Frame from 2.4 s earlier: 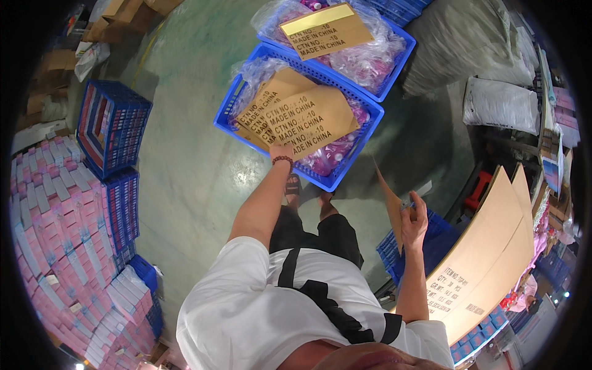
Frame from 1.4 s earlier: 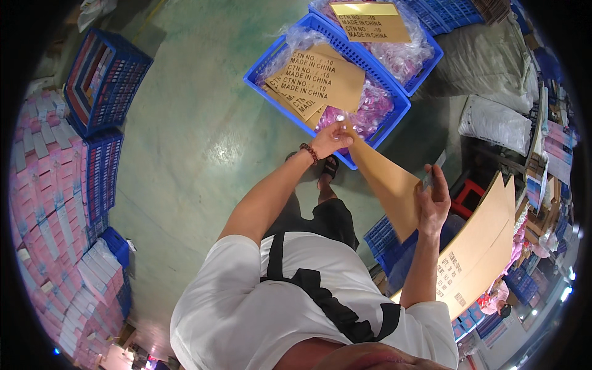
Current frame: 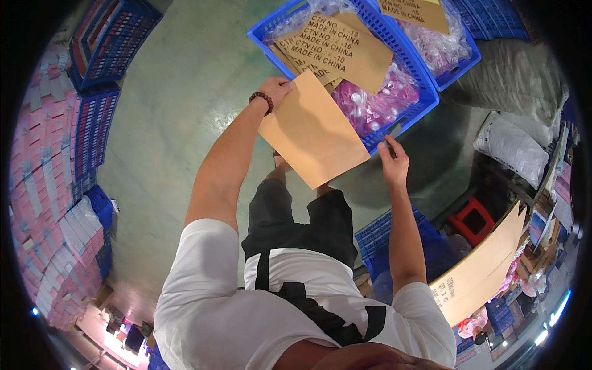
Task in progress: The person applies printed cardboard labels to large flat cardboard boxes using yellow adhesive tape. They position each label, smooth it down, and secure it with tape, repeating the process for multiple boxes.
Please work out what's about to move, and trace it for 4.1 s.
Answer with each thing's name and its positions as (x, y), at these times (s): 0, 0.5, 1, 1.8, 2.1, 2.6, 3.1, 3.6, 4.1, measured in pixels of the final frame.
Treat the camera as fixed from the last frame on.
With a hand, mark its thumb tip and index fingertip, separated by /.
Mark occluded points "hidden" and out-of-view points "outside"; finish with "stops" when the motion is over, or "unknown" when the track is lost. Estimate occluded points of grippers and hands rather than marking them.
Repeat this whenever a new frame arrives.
plain brown adhesive sheet: (313, 129) (314, 131) (310, 124) (313, 124) (314, 124) (313, 123) (310, 119) (304, 120) (300, 120)
metal cutter blade: (394, 135) (370, 124) (349, 120) (349, 110) (341, 98) (374, 88) (363, 93) (314, 82) (294, 76)
left hand: (293, 85)/(289, 88) (293, 82)/(290, 85) (291, 83)/(291, 86) (293, 82)/(291, 84) (294, 82)/(290, 84) (292, 80)/(288, 82) (286, 74)/(282, 76) stops
right hand: (380, 145)/(387, 136) (367, 129)/(369, 122) (348, 121)/(348, 120) (349, 110)/(348, 107) (341, 100)/(340, 98) (373, 85)/(371, 87) (365, 89)/(363, 91) (316, 87)/(320, 89) (298, 82)/(304, 82)

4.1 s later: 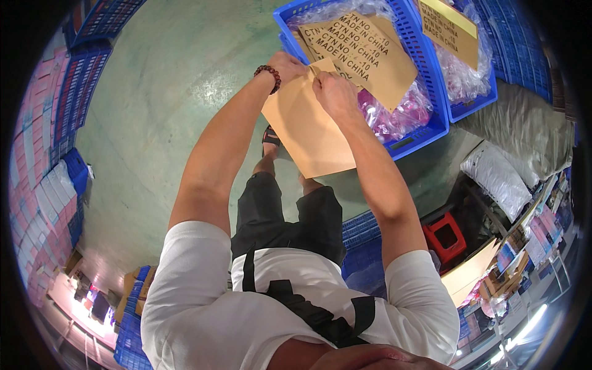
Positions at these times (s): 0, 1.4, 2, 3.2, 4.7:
metal cutter blade: (314, 73) (311, 71) (318, 80) (343, 135) (350, 145)
right hand: (317, 81)/(323, 81) (315, 77)/(319, 80) (323, 88)/(327, 92) (347, 146)/(349, 148) (355, 161)/(355, 158)

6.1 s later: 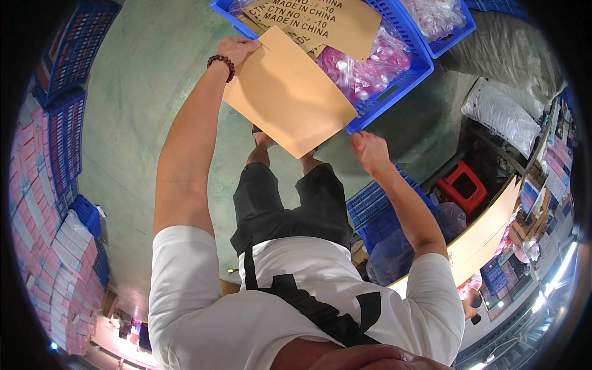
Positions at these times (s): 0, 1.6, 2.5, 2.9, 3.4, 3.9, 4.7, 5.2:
plain brown adhesive sheet: (289, 92) (365, 283) (334, 351) (349, 348) (367, 336) (366, 332) (368, 339) (369, 344)
metal cutter blade: (351, 133) (397, 269) (342, 325) (352, 318) (376, 313) stops
left hand: (260, 42)/(253, 46) (395, 266)/(392, 261) (345, 351)/(345, 349) (356, 345)/(356, 343) (372, 335)/(371, 333) (380, 328)/(379, 327) (379, 338)/(379, 335) (376, 343)/(375, 340)
right hand: (356, 143)/(358, 143) (398, 289)/(402, 285) (342, 335)/(345, 332) (354, 325)/(356, 324) (379, 324)/(381, 317) (373, 332)/(373, 328) (374, 339)/(375, 335) (378, 344)/(376, 342)

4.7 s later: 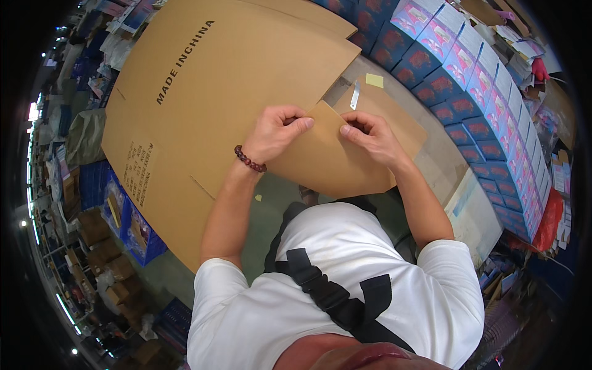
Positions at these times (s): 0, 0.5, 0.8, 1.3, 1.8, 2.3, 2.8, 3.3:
plain brown adhesive sheet: (328, 157) (320, 164) (326, 162) (313, 169) (301, 156) (317, 175) (391, 146) (405, 142)
narrow brown paper strip: hidden hidden hidden (356, 120) (422, 111) (475, 143) (500, 198) (453, 179)
left hand: (310, 121)/(310, 122) (318, 135)/(320, 136) (315, 135)/(315, 135) (305, 153)/(307, 147) (264, 158)/(268, 150) (236, 137)/(238, 133) (348, 116)/(346, 113) (391, 110)/(384, 101)
right hand: (342, 126)/(336, 123) (332, 115)/(330, 124) (333, 122)/(329, 127) (354, 112)/(353, 118) (448, 91)/(444, 90) (504, 131)/(502, 125) (514, 166)/(511, 162) (454, 156)/(450, 151)

